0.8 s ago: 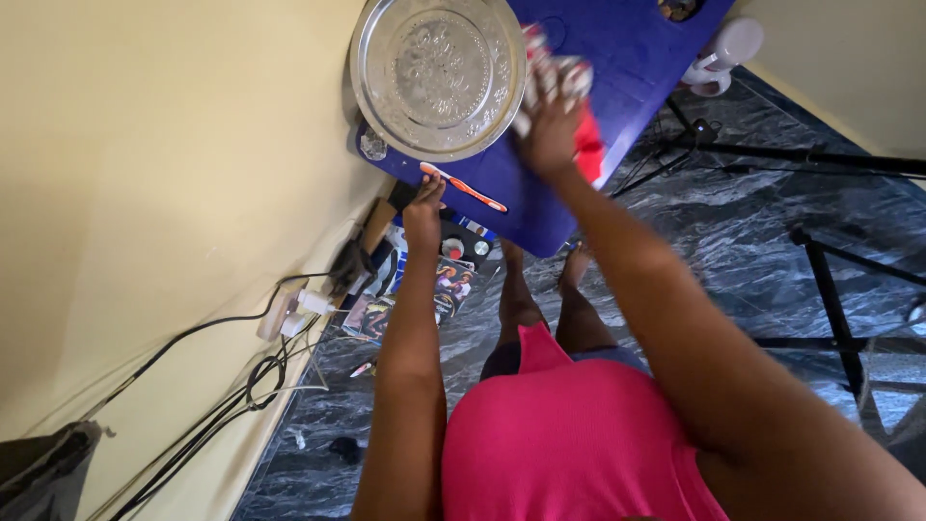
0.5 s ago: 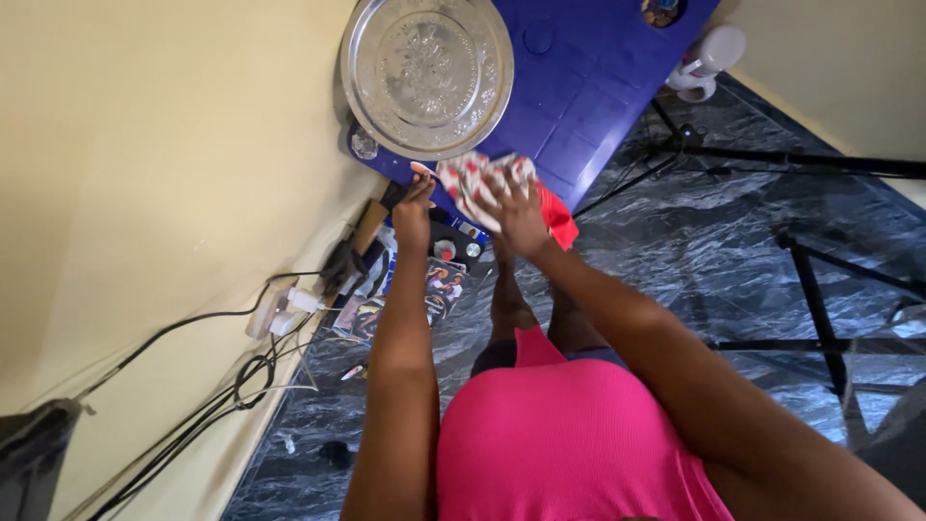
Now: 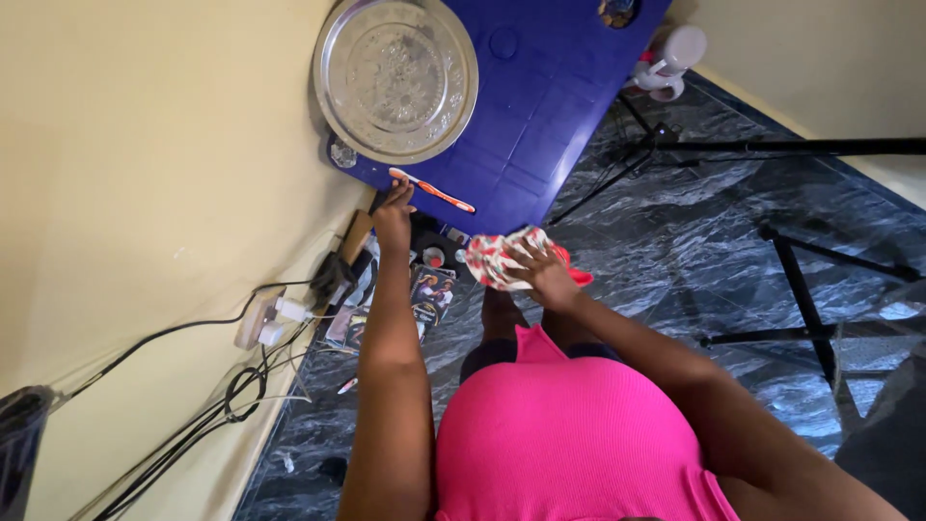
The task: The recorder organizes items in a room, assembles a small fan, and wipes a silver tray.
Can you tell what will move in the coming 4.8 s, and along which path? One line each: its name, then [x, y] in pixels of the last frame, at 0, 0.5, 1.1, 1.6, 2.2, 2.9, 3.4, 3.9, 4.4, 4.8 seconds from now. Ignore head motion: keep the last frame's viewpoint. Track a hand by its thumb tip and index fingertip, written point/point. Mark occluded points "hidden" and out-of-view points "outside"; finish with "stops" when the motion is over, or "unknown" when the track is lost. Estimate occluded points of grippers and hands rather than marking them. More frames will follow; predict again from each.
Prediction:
red and white patterned cloth: [521, 259] [537, 133] [553, 40] [541, 42] [512, 135] [524, 242] [499, 244] [505, 253] [517, 269] [503, 225]
round silver tray: [396, 77] [396, 77] [396, 77] [396, 77] [396, 77] [396, 77] [389, 63] [392, 58] [376, 111] [530, 146]
left hand: [408, 207]/[411, 183] [406, 205]/[411, 179] [406, 197]/[412, 178] [403, 201]/[410, 179] [408, 203]/[412, 180] [390, 159]/[397, 164] [381, 122]/[389, 131] [378, 110]/[366, 97] [336, 172]/[321, 156] [412, 182]/[413, 149]
right hand: [526, 293]/[503, 269] [542, 158]/[548, 126] [529, 18]/outside [499, 31]/outside [458, 147]/[462, 101] [507, 252]/[488, 229] [484, 258]/[457, 238] [492, 264]/[463, 245] [521, 274]/[493, 260] [520, 255]/[543, 183]

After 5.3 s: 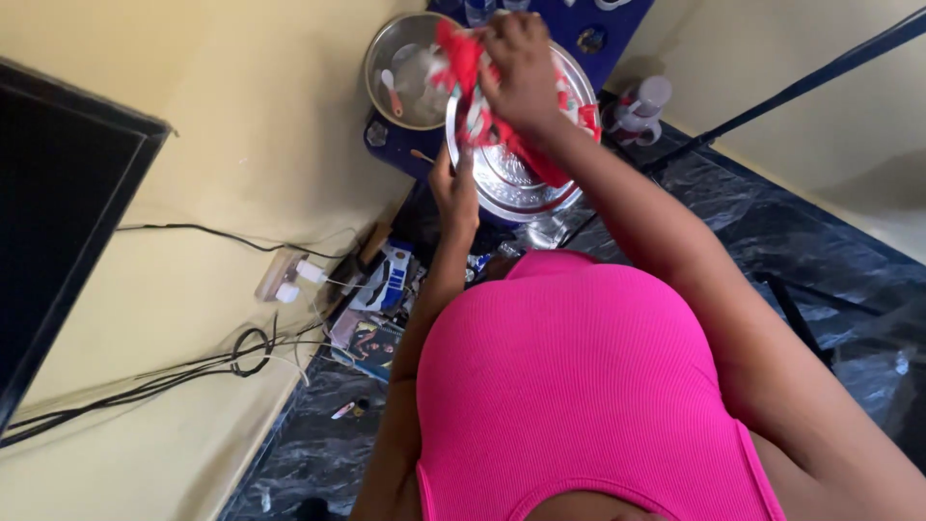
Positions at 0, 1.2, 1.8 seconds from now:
red and white patterned cloth: [499, 104] [513, 153] [538, 183]
round silver tray: [522, 130] [539, 101] [528, 103]
left hand: [466, 150]/[465, 134] [478, 138]/[493, 137] [467, 134]/[475, 130]
right hand: [475, 74]/[472, 33] [513, 182]/[512, 138] [546, 192]/[555, 154]

